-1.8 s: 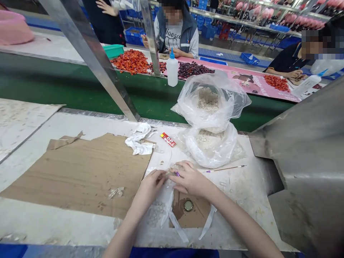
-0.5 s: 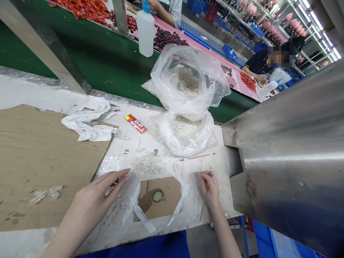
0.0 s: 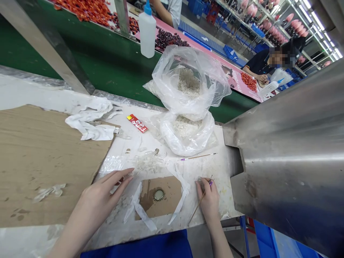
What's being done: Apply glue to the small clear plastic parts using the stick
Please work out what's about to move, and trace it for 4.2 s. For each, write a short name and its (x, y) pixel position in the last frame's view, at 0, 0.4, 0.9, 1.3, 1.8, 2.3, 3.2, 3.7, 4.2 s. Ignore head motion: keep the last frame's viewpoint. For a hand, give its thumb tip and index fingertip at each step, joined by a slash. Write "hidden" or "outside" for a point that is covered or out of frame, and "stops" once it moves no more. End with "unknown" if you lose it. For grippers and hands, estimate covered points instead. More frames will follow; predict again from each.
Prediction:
thin glue brush with purple collar: (202, 199) (207, 204) (187, 178) (206, 199) (238, 233) (134, 229) (170, 192) (171, 209) (177, 204)
small clear plastic part: hidden hidden hidden hidden hidden hidden (133, 187) (136, 199) (139, 197)
left hand: (127, 178)/(133, 172) (120, 180)/(127, 175) (115, 185)/(122, 178) (123, 184)/(129, 178) (121, 190)/(129, 183) (101, 183)/(110, 178) (132, 188)/(137, 185) (142, 202)/(139, 197) (142, 203)/(143, 192)
right hand: (195, 183)/(197, 178) (199, 187)/(200, 183) (175, 174)/(175, 167) (196, 179)/(197, 173) (215, 211)/(212, 213) (119, 202)/(114, 215) (171, 170)/(169, 169) (161, 193)/(156, 189) (162, 195)/(158, 194)

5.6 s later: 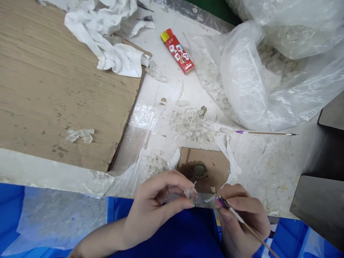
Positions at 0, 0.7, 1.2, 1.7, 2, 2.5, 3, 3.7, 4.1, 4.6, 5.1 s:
thin glue brush with purple collar: (246, 225) (253, 225) (251, 223) (237, 219) (230, 223) (233, 222) (234, 223) (236, 221) (235, 221) (236, 223) (236, 225)
small clear plastic part: (191, 193) (194, 208) (194, 208) (194, 211) (198, 218) (201, 224) (203, 225) hidden hidden hidden hidden
left hand: (201, 200)/(199, 189) (212, 224)/(206, 205) (211, 222)/(204, 207) (204, 228)/(208, 200) (209, 234)/(217, 206) (201, 237)/(223, 211) (202, 239)/(225, 214) (202, 236)/(214, 218) (197, 239)/(219, 215) (200, 236)/(223, 221) (196, 242)/(217, 223)
right hand: (222, 204)/(221, 202) (229, 219)/(219, 212) (223, 219)/(215, 211) (215, 197)/(205, 191) (206, 219)/(196, 218) (201, 230)/(202, 235) (195, 228)/(207, 237) (192, 219)/(210, 234) (204, 227)/(203, 235) (205, 231)/(203, 235) (198, 231)/(206, 235)

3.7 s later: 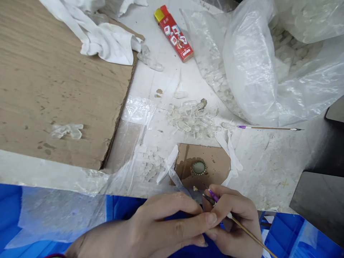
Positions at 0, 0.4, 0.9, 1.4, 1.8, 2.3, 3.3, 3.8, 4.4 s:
thin glue brush with purple collar: (239, 224) (239, 226) (240, 227) (239, 229) (237, 230) (234, 228) (234, 232) (233, 232) (275, 204)
left hand: (202, 238)/(215, 220) (196, 243)/(221, 219) (199, 239)/(226, 224) (196, 244)/(218, 226) (203, 233)/(216, 227) (196, 246)/(215, 227) (198, 253)/(219, 236) (200, 248)/(226, 237) (170, 139)/(190, 136)
right hand: (191, 222)/(210, 238) (204, 232)/(203, 239) (205, 236)/(203, 238) (197, 235)/(206, 237) (207, 237)/(203, 231) (208, 241)/(202, 230) (203, 255)/(203, 252) (200, 244)/(197, 243) (258, 166)/(256, 170)

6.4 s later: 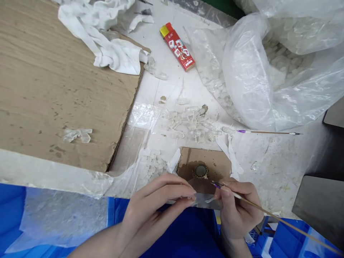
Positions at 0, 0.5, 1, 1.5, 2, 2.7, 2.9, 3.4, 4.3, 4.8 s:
thin glue brush with purple collar: (258, 208) (244, 212) (266, 235) (264, 237) (260, 235) (278, 230) (235, 225) (236, 228) (233, 224) (232, 225)
small clear plastic part: (192, 199) (186, 195) (199, 210) (198, 222) (198, 225) (199, 225) (201, 227) (204, 235) (202, 231) (203, 233)
left hand: (190, 190)/(194, 198) (182, 192)/(191, 190) (208, 217)/(208, 217) (216, 232)/(202, 221) (221, 240)/(200, 226) (220, 237)/(209, 225) (212, 235)/(213, 222) (216, 245)/(220, 236) (209, 251)/(225, 217) (208, 254)/(224, 220)
right hand: (221, 183)/(219, 186) (215, 184)/(212, 186) (242, 217)/(234, 219) (241, 226)/(227, 231) (232, 228)/(222, 232) (266, 219)/(258, 215) (213, 197)/(204, 193) (211, 234)/(202, 235) (208, 239)/(205, 241) (197, 241)/(211, 242)

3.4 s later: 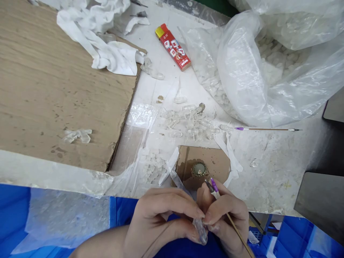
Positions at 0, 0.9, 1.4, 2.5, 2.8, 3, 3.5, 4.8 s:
small clear plastic part: (200, 229) (200, 225) (201, 227) (203, 227) (203, 228) (204, 228) hidden (207, 227)
left hand: (212, 238)/(216, 230) (207, 246)/(221, 211) (206, 248)/(221, 215) (209, 252)/(222, 217) (209, 250)/(228, 220) (201, 247)/(223, 217) (200, 243)/(218, 226) (201, 238)/(218, 223)
right hand: (208, 228)/(198, 229) (204, 233)/(202, 236) (194, 235)/(209, 237) (206, 240)/(199, 237) (207, 238)/(200, 238) (207, 236)/(204, 239) (195, 233)/(202, 241) (202, 235)/(200, 235)

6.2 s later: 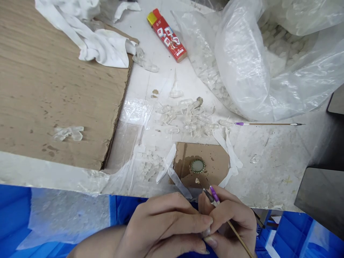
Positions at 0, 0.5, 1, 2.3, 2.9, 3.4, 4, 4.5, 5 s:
thin glue brush with purple collar: (231, 225) (231, 227) hidden (222, 217) (259, 208) (273, 195) (258, 189) (267, 199) (256, 205)
small clear plastic part: (206, 232) (206, 236) hidden (253, 165) stops
small clear plastic part: hidden hidden hidden (180, 188) (201, 219) (185, 204) (171, 194) (193, 205) (194, 213)
left hand: (200, 247)/(214, 231) (200, 248)/(214, 231) (171, 180)/(180, 159) (177, 185)/(188, 178) (209, 223)/(215, 207) (193, 209)/(194, 196) (166, 188)/(176, 182) (203, 213)/(203, 200) (207, 225)/(206, 205)

